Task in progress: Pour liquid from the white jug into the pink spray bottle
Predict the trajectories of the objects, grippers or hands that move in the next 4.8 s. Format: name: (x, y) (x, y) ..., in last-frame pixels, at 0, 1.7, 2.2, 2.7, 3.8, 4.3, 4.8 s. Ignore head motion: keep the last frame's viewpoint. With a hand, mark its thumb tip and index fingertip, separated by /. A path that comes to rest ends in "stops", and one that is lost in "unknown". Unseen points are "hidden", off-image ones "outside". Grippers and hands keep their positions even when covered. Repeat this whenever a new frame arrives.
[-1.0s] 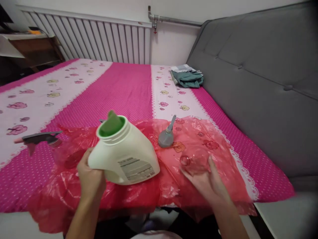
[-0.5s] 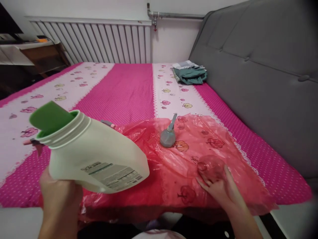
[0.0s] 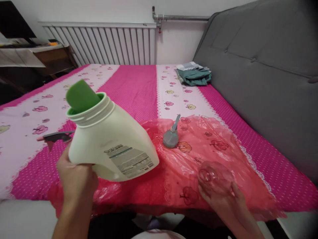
white detergent jug with green spout: (113, 143) (191, 151) stops
clear pink spray bottle body: (216, 179) (253, 184) (192, 189) (151, 192) (140, 178) (137, 175) (134, 180)
grey and pink spray head with tube: hidden (96, 169) (96, 169) (96, 169) (91, 178) (44, 201) (46, 207)
left hand: (104, 144)/(92, 140) (171, 159)/(172, 155) (149, 168)/(150, 157) (106, 172)/(89, 167) (101, 181)/(90, 170) (62, 204)/(53, 180) (61, 212)/(64, 180)
right hand: (230, 178)/(210, 170) (250, 194)/(239, 159) unknown

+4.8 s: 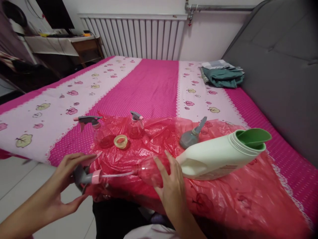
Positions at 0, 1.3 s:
clear pink spray bottle body: (152, 171) (157, 178)
grey and pink spray head with tube: (86, 178) (138, 160)
left hand: (90, 184)/(94, 157) (143, 156)/(147, 147)
right hand: (159, 181)/(155, 159) (155, 191)/(158, 164)

